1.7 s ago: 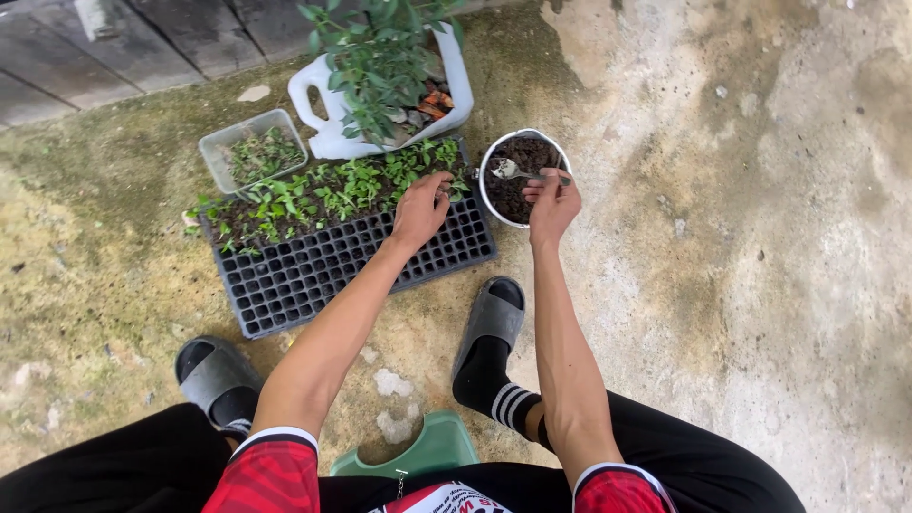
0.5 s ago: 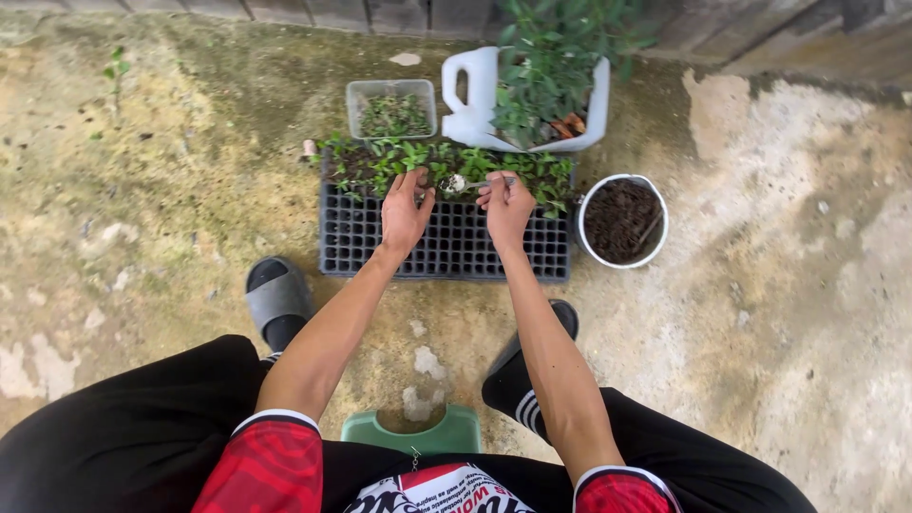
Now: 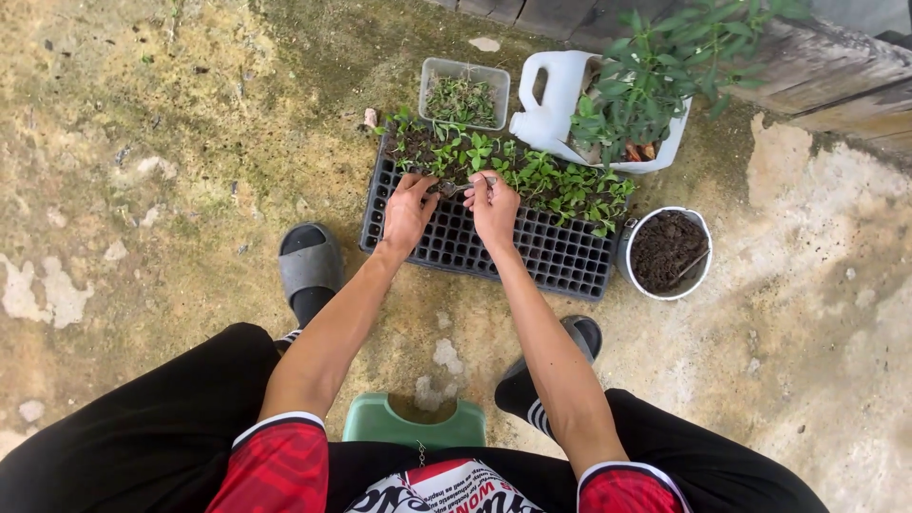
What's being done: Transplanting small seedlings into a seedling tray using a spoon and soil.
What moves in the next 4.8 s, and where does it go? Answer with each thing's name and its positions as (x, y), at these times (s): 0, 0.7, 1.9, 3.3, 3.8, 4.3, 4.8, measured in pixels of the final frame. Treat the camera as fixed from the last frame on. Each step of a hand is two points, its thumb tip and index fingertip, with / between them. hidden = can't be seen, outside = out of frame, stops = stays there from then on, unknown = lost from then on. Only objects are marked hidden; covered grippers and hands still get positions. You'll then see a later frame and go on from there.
metal spoon: (459, 188) (465, 197) (451, 184) (437, 183) (447, 178) stops
left hand: (436, 192)/(434, 179) (418, 181)/(420, 174) (399, 180)/(406, 170) (419, 160)/(420, 156) (407, 176)/(412, 158) (416, 163)/(419, 152) (423, 182)/(414, 151)
right hand: (480, 176)/(469, 179) (492, 189)/(481, 190) (468, 175)/(460, 185) (450, 183)/(445, 186) (466, 175)/(460, 179) (459, 176)/(451, 183) (464, 171)/(456, 177)

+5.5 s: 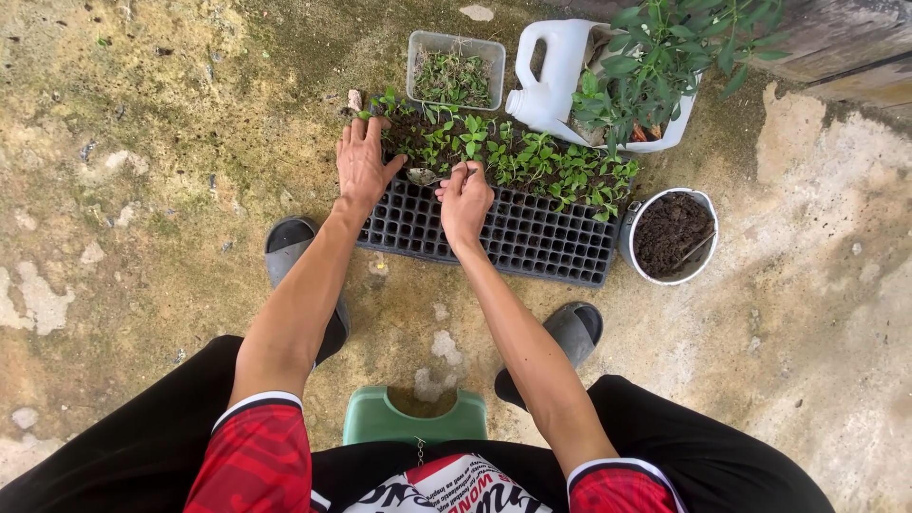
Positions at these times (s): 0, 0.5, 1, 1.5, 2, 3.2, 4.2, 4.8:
metal spoon: (436, 177) (444, 182) (451, 186) (460, 184) (671, 201) (692, 247) (697, 257) (702, 256)
left hand: (401, 162)/(384, 130) (397, 168)/(362, 135) (408, 180)/(407, 157) (405, 169)/(401, 157) (593, 218)/(577, 222) (645, 235)/(652, 220) (647, 241)/(651, 227) (649, 232)/(653, 219)
right hand: (460, 166)/(451, 172) (470, 173)/(461, 178) (474, 178)/(465, 182) (486, 180)/(475, 182) (690, 184)/(687, 190) (704, 246)/(701, 243) (711, 254)/(708, 254) (710, 258)/(705, 258)

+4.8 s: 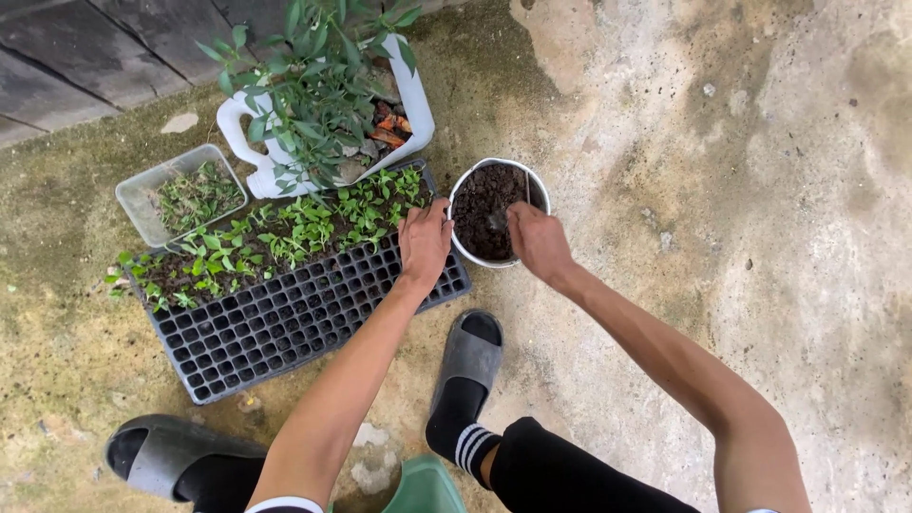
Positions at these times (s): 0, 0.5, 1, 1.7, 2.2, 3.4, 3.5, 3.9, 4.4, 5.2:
metal spoon: (503, 219) (506, 213) (504, 199) (223, 298) (196, 316) (198, 314) (195, 315) (191, 323) (194, 323) (215, 311)
left hand: (455, 220)/(448, 207) (451, 217)/(448, 207) (436, 222)/(437, 213) (172, 332)/(161, 326) (195, 324)/(181, 308) (177, 324)/(154, 325) (176, 326)/(151, 324) (157, 327)/(143, 322) (175, 318)/(156, 315) (176, 317)/(163, 319)
right hand: (509, 218)/(509, 219) (525, 200)/(512, 206) (529, 186)/(515, 193) (217, 291)/(214, 294) (193, 325)/(193, 317) (195, 322)/(193, 317) (193, 323)/(190, 317) (183, 330)/(183, 325) (190, 333)/(188, 327) (216, 319)/(213, 312)

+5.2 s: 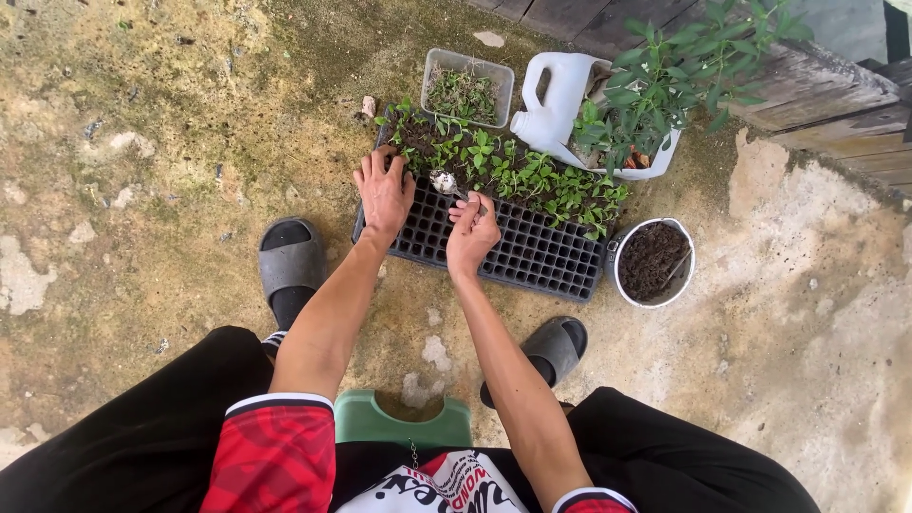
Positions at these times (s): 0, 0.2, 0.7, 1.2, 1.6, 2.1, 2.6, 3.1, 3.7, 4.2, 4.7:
metal spoon: (457, 192) (454, 191) (446, 196) (446, 194) (446, 186) (443, 175) (452, 205) (460, 211) stops
right hand: (475, 200)/(469, 193) (472, 198)/(466, 192) (464, 202)/(457, 197) (466, 200)/(459, 194) (463, 192)/(457, 187) (459, 182)/(453, 177) (472, 205)/(473, 209) (434, 178)/(433, 176) (423, 162)/(422, 168) (432, 184)/(423, 180) (428, 177)/(416, 169)

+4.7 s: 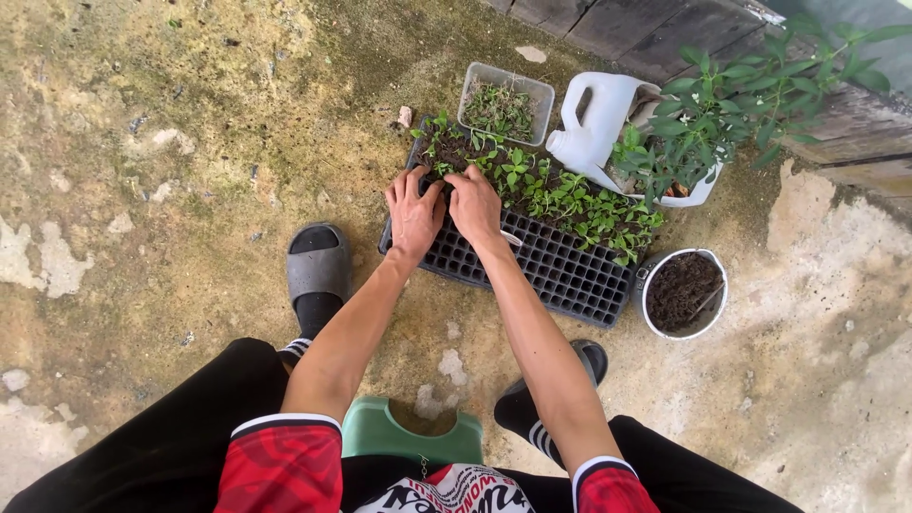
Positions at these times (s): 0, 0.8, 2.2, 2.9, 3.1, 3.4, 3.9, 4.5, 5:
left hand: (440, 196)/(439, 188) (440, 180)/(438, 178) (442, 176)/(440, 171) (442, 176)/(440, 172) (437, 170)/(437, 165) (430, 186)/(434, 178) (435, 187)/(443, 178) (431, 191)/(438, 182) (442, 178)/(443, 173)
right hand: (457, 190)/(446, 180) (465, 195)/(459, 188) (462, 208)/(451, 190) (462, 207)/(451, 184) (465, 204)/(451, 183) (461, 206)/(449, 185) (459, 205)/(446, 188) (462, 207)/(454, 185) (468, 204)/(458, 183)

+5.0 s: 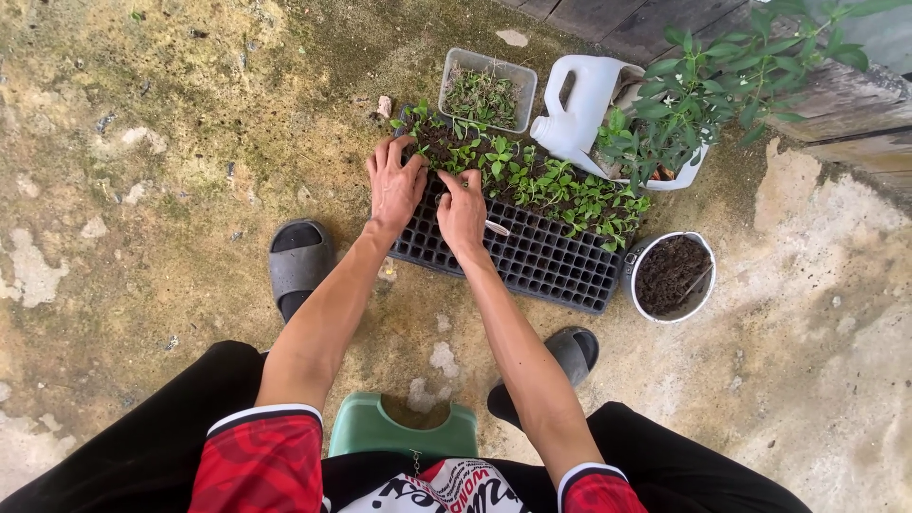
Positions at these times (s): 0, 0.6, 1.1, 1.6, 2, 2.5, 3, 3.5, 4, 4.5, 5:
metal spoon: (475, 218) (475, 218) (475, 218) (475, 218) (475, 218) (475, 218) (475, 218) (473, 223) (472, 228) (652, 264) (717, 339)
left hand: (421, 169)/(422, 165) (413, 164)/(417, 158) (417, 161)/(419, 153) (421, 169)/(416, 167) (417, 171)/(412, 168) (412, 172)/(413, 168) (411, 178)/(412, 171) (409, 192)/(412, 176) (407, 191)/(410, 178) (542, 250)/(558, 242) (638, 295)/(655, 275)
right hand: (449, 196)/(437, 175) (442, 201)/(431, 179) (441, 202)/(434, 178) (441, 201)/(430, 176) (440, 202)/(427, 176) (440, 198)/(428, 171) (470, 210)/(472, 205) (474, 227)/(481, 228) (468, 224)/(471, 211) (647, 247)/(643, 244) (693, 329)/(685, 321)

